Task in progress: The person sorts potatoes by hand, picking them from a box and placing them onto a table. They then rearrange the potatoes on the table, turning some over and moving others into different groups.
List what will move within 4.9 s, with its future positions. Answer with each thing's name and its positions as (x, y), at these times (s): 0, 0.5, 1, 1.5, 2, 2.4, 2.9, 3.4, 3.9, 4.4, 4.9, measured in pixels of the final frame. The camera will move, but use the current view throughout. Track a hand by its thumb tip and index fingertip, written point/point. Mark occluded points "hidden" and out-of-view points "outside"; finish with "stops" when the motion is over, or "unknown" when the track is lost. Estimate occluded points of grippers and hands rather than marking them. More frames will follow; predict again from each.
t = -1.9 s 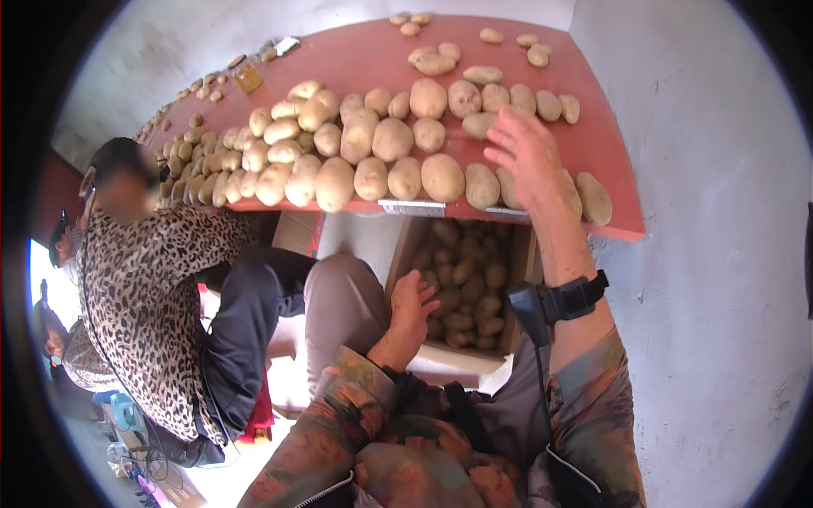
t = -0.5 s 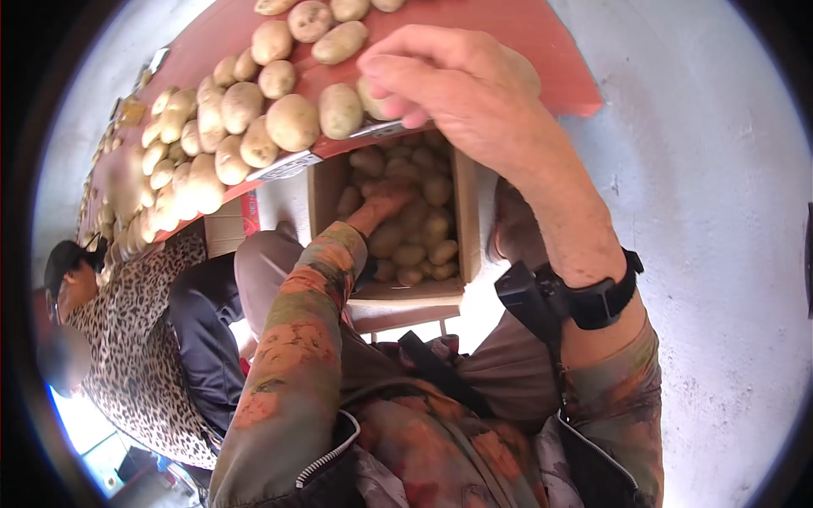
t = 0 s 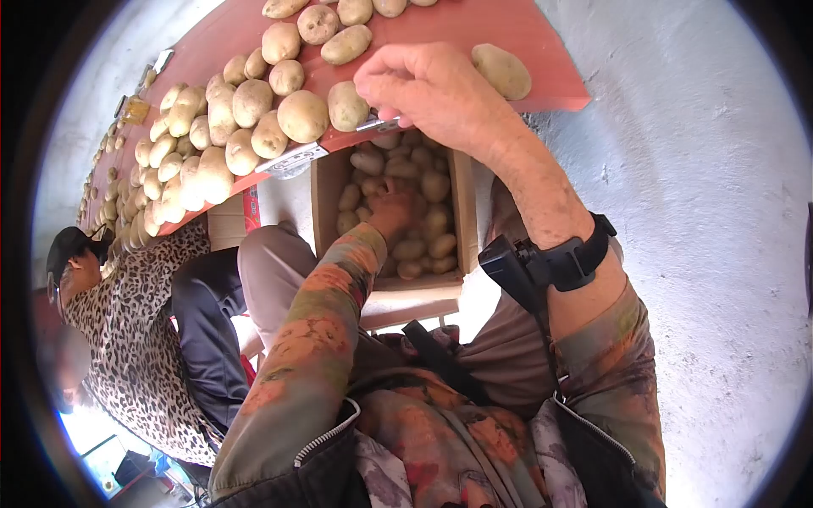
pale oblong potato: hidden hidden hidden (329, 237) (566, 30) (552, 70) (526, 68) (542, 67) (538, 73) stops
yellowish oval potato: hidden hidden hidden hidden (371, 252) (372, 249) (343, 226) (352, 234) (329, 219) outside (555, 37)
left hand: (420, 222)/(411, 190) (413, 209)/(410, 198) (391, 253)/(404, 235) (283, 226)/(350, 207) (353, 239)/(373, 231) (351, 234)/(373, 230) (319, 217)/(344, 202) (332, 228)/(348, 211) (291, 220)/(321, 182) (348, 226)/(361, 203) (343, 231)/(352, 220)
right hand: (370, 86)/(368, 88) (355, 119)/(359, 113) (298, 183)/(297, 162) (326, 268)/(273, 234) (552, 9)/outside (548, 58)/(562, 47) (517, 62)/(538, 39) (529, 56)/(553, 31) (334, 229)/(315, 171) (527, 23)/outside (544, 48)/(557, 37)

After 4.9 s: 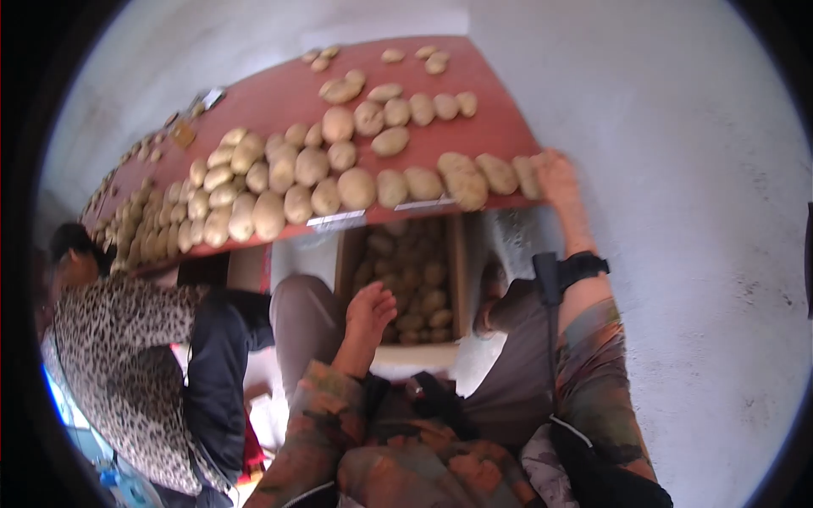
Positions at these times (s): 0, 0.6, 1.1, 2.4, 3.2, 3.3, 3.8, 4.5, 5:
yellowish oval potato: (542, 151) (553, 171) stops
greenish-tan oval potato: hidden hidden hidden (397, 275) (487, 106) (498, 108) (488, 110) stops
left hand: (373, 290)/(379, 285) (370, 281)/(366, 280) (411, 283)/(409, 283) (390, 252)/(410, 254) (397, 244)/(409, 246) (397, 242)/(408, 244) (394, 240)/(404, 239) (387, 243)/(393, 241) (359, 235)/(360, 230)
right hand: (536, 158)/(545, 148) (487, 161)/(486, 154) (454, 185)/(459, 181) (403, 283)/(395, 247) (475, 118)/(487, 93) (488, 115)/(499, 95) (483, 112)/(489, 87) (460, 119)/(459, 97) (438, 276)/(439, 265)

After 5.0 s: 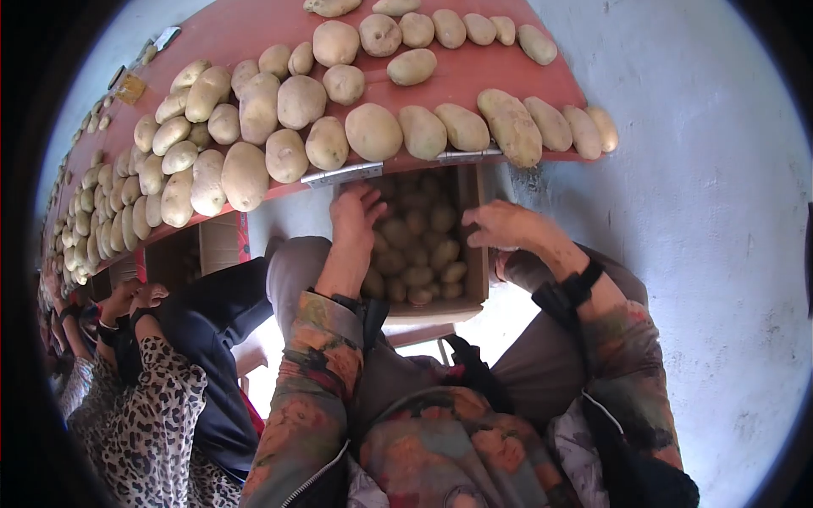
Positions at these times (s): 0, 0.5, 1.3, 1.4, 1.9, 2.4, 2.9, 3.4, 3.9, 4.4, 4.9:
large pale potato: hidden hidden hidden hidden hidden (427, 141) (545, 36) (582, 61) (565, 68) (566, 69) (572, 48)
left hand: (365, 186)/(365, 178) (352, 182)/(351, 176) (356, 181)/(358, 172) (357, 181)/(358, 171) (356, 180)/(357, 171) (379, 179)/(380, 167) (390, 192)/(396, 184) (396, 195)/(404, 188) (399, 195)/(406, 188) stops
right hand: (474, 243)/(470, 226) (410, 237)/(407, 228) (392, 226)/(392, 223) (392, 230)/(394, 229) (418, 260)/(407, 251) (487, 97)/(430, 91) (570, 19)/(568, 17) (582, 66)/(605, 51) (566, 77)/(574, 57) (566, 60)/(566, 57) (559, 54)/(570, 41)

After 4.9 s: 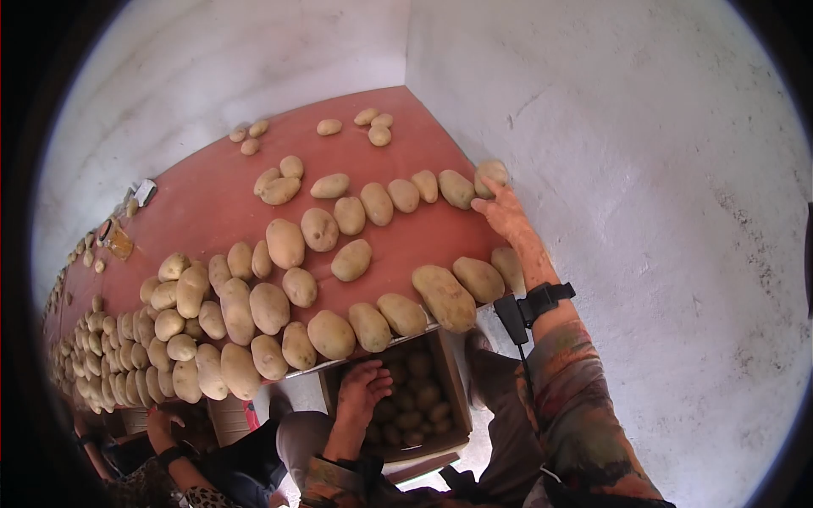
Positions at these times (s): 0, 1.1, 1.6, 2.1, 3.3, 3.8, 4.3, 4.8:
plump tan potato: hidden hidden hidden hidden hidden (413, 413) (368, 405) (366, 402)
left hand: (372, 372)/(379, 363) (378, 378)/(384, 371) (373, 412)/(366, 405) (378, 409)/(372, 402) (433, 406)/(434, 397) (395, 409)/(404, 392) (328, 380)/(360, 373) (334, 378)/(368, 371)
right hand: (475, 202)/(485, 179) (464, 199)/(462, 173) (413, 344)/(395, 321) (432, 347)/(416, 328) (405, 348)/(397, 334) (407, 379)/(389, 353) (399, 436)/(369, 397) (385, 425)/(366, 398)

